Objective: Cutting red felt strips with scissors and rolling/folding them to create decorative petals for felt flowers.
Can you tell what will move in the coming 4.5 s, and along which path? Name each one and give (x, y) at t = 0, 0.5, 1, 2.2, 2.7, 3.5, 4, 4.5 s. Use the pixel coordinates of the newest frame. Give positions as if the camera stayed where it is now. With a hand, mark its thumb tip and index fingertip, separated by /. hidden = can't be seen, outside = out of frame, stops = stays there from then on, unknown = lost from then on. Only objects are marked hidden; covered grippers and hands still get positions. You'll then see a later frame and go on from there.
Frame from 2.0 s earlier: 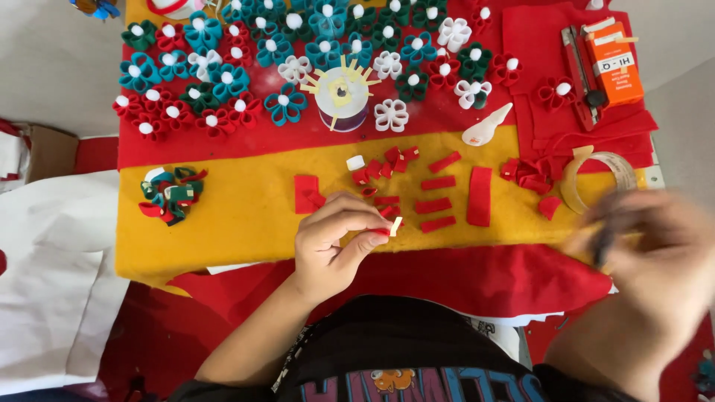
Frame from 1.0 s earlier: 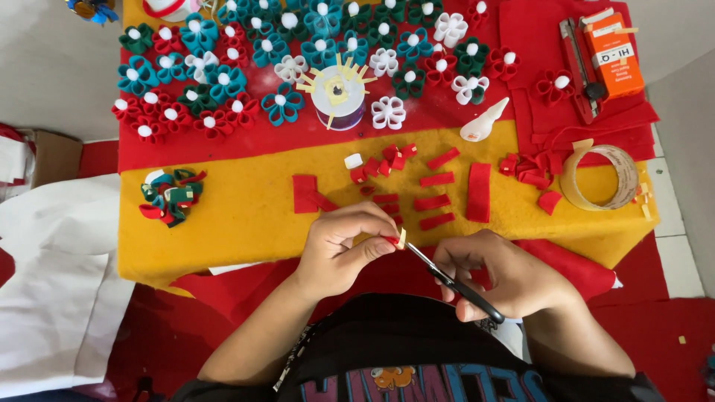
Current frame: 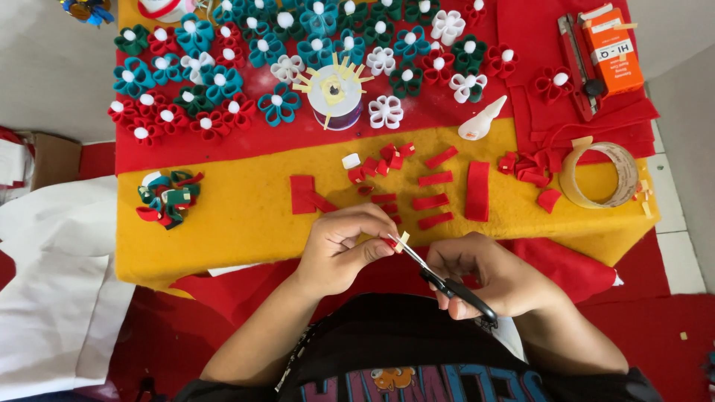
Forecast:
black-handled scissors: (440, 281) (439, 284) (439, 284) (587, 186) (579, 185) stops
taped red felt petal: (392, 242) (391, 245) (391, 244) (340, 218) (392, 244) (417, 229) (476, 175) (346, 196)
left hand: (397, 245)/(397, 243) (395, 247)/(396, 246) (395, 246)/(396, 243) (342, 218)/(344, 211) (392, 240)/(391, 235) (387, 254)/(366, 224) (367, 244)/(337, 202) (364, 237)/(321, 177)
right hand: (444, 315)/(435, 294) (443, 316)/(437, 295) (440, 314)/(439, 295) (586, 204)/(606, 195) (430, 247)/(430, 241) (422, 232)/(420, 228) (483, 177)/(487, 174) (353, 198)/(356, 196)

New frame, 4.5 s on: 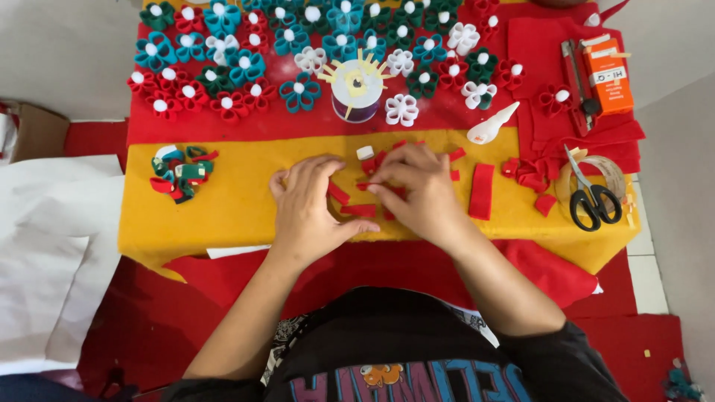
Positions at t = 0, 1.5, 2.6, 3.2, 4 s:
bunch of folded red felt petals: (378, 157) (388, 157) (386, 151) (385, 145) (381, 146)
left hand: (378, 228)/(343, 165) (362, 203)/(350, 183) (372, 181)/(367, 160) (368, 175)/(370, 156) (307, 177)/(310, 169)
right hand: (373, 188)/(376, 186) (419, 148)/(409, 144) (396, 167)/(390, 128) (402, 165)/(402, 152) (369, 182)/(364, 177)

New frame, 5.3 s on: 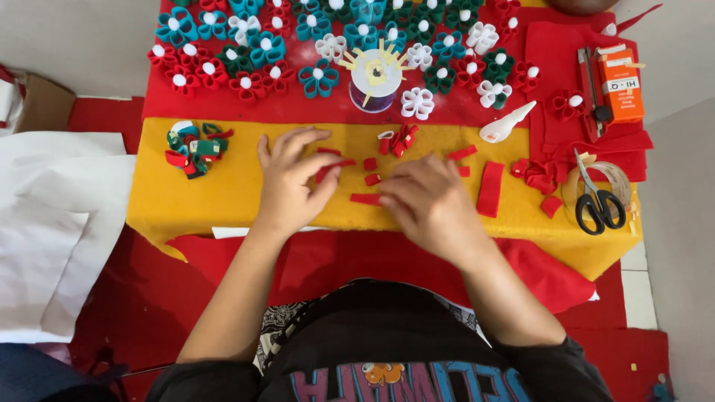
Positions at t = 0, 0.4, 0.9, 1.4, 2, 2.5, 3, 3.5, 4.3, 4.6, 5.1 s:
red felt strip: (333, 165) (324, 152) (320, 151) (332, 147) (333, 147) (333, 147) (373, 168) (433, 193) (429, 192) (432, 189) (437, 190)
red felt strip: (365, 199) (362, 201) (426, 193) (494, 186) stops
bunch of thin red felt offcuts: (409, 191) (409, 191) (409, 191) (409, 191) (404, 196) (469, 195) (545, 193) (541, 189) stops
left hand: (336, 171)/(337, 166) (323, 162)/(327, 143) (304, 153)/(311, 156) (322, 157)/(316, 149) (325, 157)/(320, 148) (322, 156)/(319, 149) (367, 192)/(366, 183) (424, 199)/(430, 188) (415, 183)/(418, 182) (420, 189)/(421, 188) (421, 195)/(416, 191)
right hand: (382, 195)/(385, 191) (370, 206)/(375, 199) (464, 212)/(463, 210) (495, 187)/(498, 184) (397, 201)/(400, 193) (482, 188)/(471, 182) (544, 179)/(543, 177) (437, 197)/(435, 189) (431, 213)/(425, 215) (436, 199)/(420, 206) (615, 106)/(617, 97)

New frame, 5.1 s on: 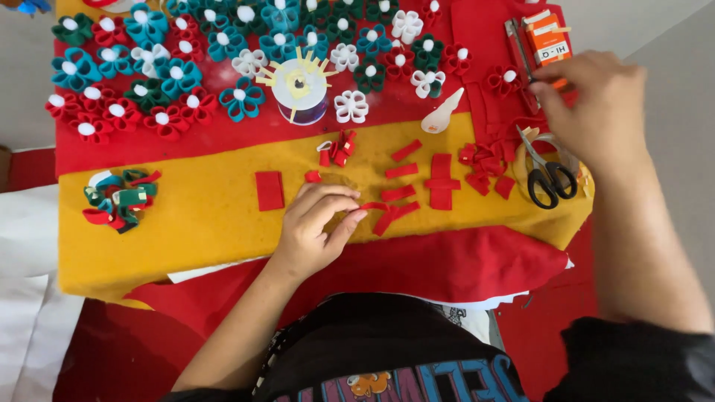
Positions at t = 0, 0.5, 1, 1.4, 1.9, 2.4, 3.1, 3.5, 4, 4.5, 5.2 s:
red felt flower with white center: (504, 82) (504, 82) (504, 82) (500, 86) (524, 79) (561, 64) (499, 93) (494, 95) stops
left hand: (364, 211)/(358, 208) (364, 214)/(350, 215) stops
right hand: (541, 83)/(542, 74) (521, 76)/(505, 73) (514, 66)/(509, 56) (492, 109)/(483, 72) (511, 96)/(506, 70) (590, 60)/(561, 41) (489, 103)/(488, 72) (512, 97)/(516, 92) (505, 85)/(506, 80) (513, 79)/(497, 85) (495, 95)/(500, 89)

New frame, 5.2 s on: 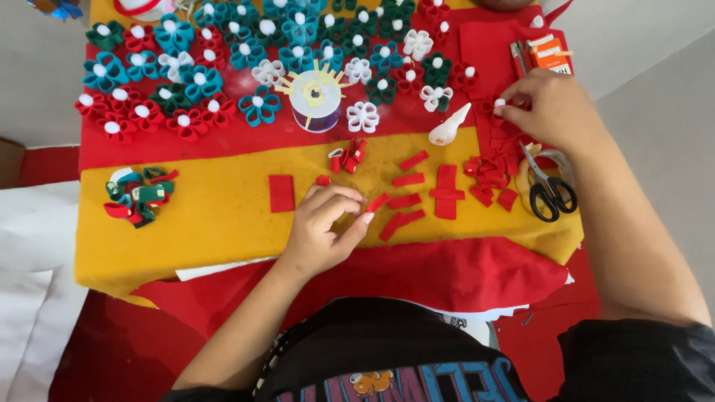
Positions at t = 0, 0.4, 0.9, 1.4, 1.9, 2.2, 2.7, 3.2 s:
red felt flower with white center: (497, 108) (509, 67) (479, 53) stops
red felt strip: (377, 203) (376, 202) (378, 203) (379, 203) (372, 213) (368, 213) (373, 204) (358, 208)
left hand: (370, 214)/(357, 217) (369, 212)/(356, 218) (368, 212)/(356, 217) (369, 211)/(360, 209) (365, 207)/(363, 209) (365, 212)/(360, 218) (361, 214)/(361, 217) (352, 209)/(357, 206)
right hand: (500, 108)/(504, 103) (510, 67)/(510, 61) (500, 42)/(494, 20) (492, 165)/(487, 192) (379, 221)/(377, 221) (379, 217)/(371, 210) (377, 219)/(381, 218) (361, 226)/(355, 225)

